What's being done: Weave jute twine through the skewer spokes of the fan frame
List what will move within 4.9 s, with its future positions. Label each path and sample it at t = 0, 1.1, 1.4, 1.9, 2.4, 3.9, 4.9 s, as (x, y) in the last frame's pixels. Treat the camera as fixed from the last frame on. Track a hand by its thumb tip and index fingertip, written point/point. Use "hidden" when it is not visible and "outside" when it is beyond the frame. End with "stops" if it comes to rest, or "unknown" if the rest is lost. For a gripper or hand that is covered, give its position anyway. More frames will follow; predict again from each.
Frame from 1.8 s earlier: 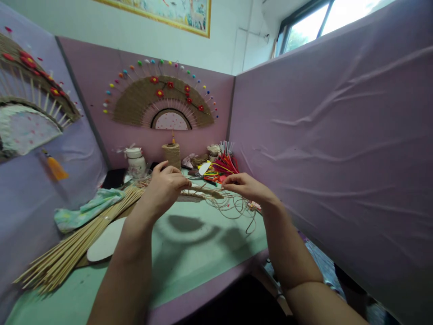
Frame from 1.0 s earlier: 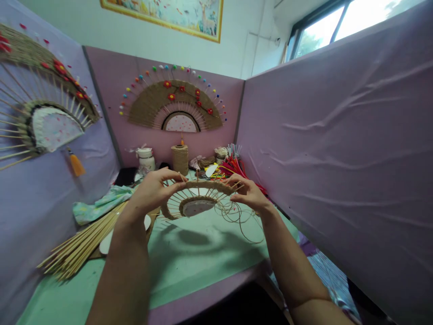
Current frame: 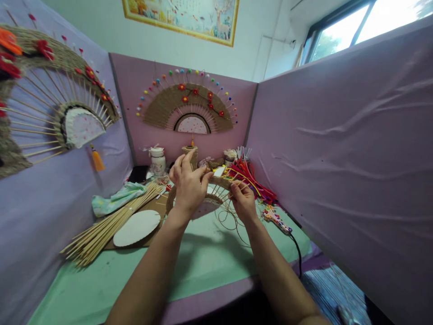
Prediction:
loose strand of jute twine: (229, 217) (250, 211) (252, 211) (252, 213) (254, 218) (236, 214) (246, 222)
left hand: (210, 173)/(208, 171) (209, 172)/(209, 177) (211, 173)/(209, 178) (210, 173)/(209, 178) (213, 174)/(213, 178) (220, 180)/(219, 171) (219, 181)/(215, 180)
right hand: (232, 185)/(230, 186) (251, 183)/(238, 181) (251, 182)/(241, 179) (250, 194)/(241, 189) (258, 186)/(241, 196) (231, 183)/(230, 190) (242, 194)/(241, 197)

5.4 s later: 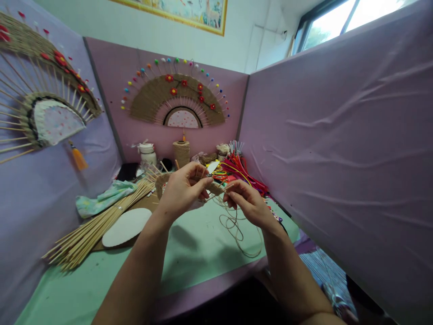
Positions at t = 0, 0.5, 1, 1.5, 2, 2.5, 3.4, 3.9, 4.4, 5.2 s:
semicircular fan frame with skewer spokes: (202, 191) (201, 194) (188, 183) (192, 182) (205, 169) (198, 187) (193, 181) stops
loose strand of jute twine: (234, 224) (228, 228) (230, 218) (231, 219) (223, 221) (219, 218) (221, 209) (219, 217) (212, 220) (215, 218)
left hand: (214, 179)/(208, 176) (216, 182)/(211, 178) (215, 182)/(219, 164) (223, 184)/(228, 169) (206, 177)/(204, 158) (190, 167)/(189, 155) (178, 159)/(183, 159) (176, 158)/(179, 155) (181, 157)/(183, 152) (190, 159)/(187, 157)
right hand: (230, 192)/(227, 191) (222, 196)/(221, 196) (231, 175)/(228, 182) (228, 178)/(223, 180) (211, 173)/(207, 171) (192, 161)/(191, 164) (184, 150)/(179, 153) (196, 151)/(190, 154) (197, 160)/(194, 163) (199, 161)/(199, 165)

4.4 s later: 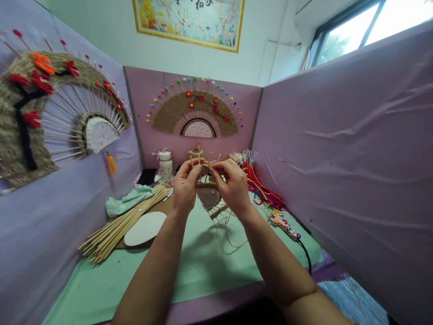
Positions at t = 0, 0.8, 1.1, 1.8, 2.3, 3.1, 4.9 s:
loose strand of jute twine: (227, 227) (230, 225) (242, 215) (240, 218) (238, 222) (246, 214) (241, 228)
right hand: (214, 169)/(211, 171) (216, 170)/(216, 174) (228, 164)/(225, 167) (228, 166)/(227, 170) (221, 172)/(221, 176) (231, 160)/(229, 163) (217, 180)/(214, 178)

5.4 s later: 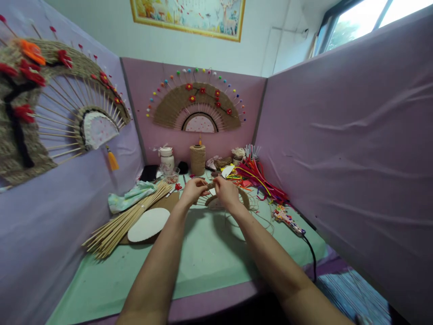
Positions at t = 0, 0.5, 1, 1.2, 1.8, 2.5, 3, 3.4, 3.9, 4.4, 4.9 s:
semicircular fan frame with skewer spokes: (211, 195) (214, 197) (215, 197) (216, 196) (220, 196) (220, 196) (223, 198) stops
left hand: (212, 187)/(208, 185) (210, 189)/(206, 188) (214, 186)/(214, 181) (213, 185)/(214, 183) (213, 185)/(215, 183) (210, 188)/(215, 182) (218, 186)/(216, 169) (216, 184)/(212, 161) (220, 185)/(225, 168) stops
right hand: (217, 182)/(214, 181) (219, 183)/(218, 177) (219, 184)/(217, 181) (221, 183)/(220, 178) (230, 179)/(224, 174) (229, 185)/(230, 177) (228, 186)/(227, 182) (229, 187)/(227, 183) (229, 187)/(227, 182) (231, 187)/(231, 181) (231, 175)/(229, 172)

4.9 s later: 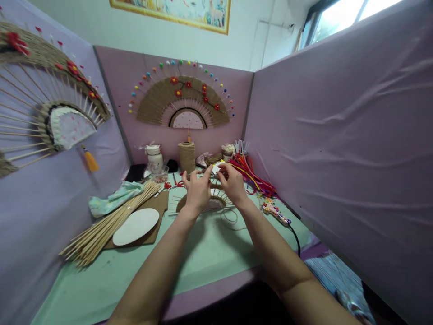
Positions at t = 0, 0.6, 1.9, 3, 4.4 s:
semicircular fan frame with skewer spokes: (212, 196) (213, 196) (210, 195) (195, 200) (209, 197)
loose strand of jute twine: (232, 216) (234, 220) (248, 208) (247, 211) (252, 213)
left hand: (208, 182)/(212, 167) (207, 182)/(213, 173) (203, 183)/(210, 171) (217, 190)/(221, 175) (202, 173)/(199, 157)
right hand: (219, 172)/(217, 169) (227, 182)/(226, 180) (220, 185)/(215, 183) (222, 190)/(218, 186) (229, 188)/(227, 187)

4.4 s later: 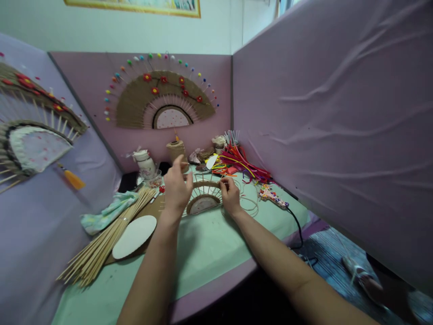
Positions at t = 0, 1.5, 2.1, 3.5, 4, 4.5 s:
semicircular fan frame with skewer spokes: (203, 194) (206, 194) (210, 195) (209, 189) (197, 180) (195, 182)
loose strand of jute twine: (248, 203) (249, 205) (238, 210) (235, 207) (226, 212) (226, 213)
left hand: (190, 172)/(184, 156) (202, 185)/(208, 167) (207, 181)/(209, 170) (204, 176)/(204, 166) (186, 173)/(191, 165) (192, 169)/(193, 169)
right hand: (221, 182)/(220, 182) (220, 182)/(220, 185) (226, 181)/(224, 181) (227, 178)/(224, 179) (208, 165)/(204, 168) (206, 169)/(203, 169)

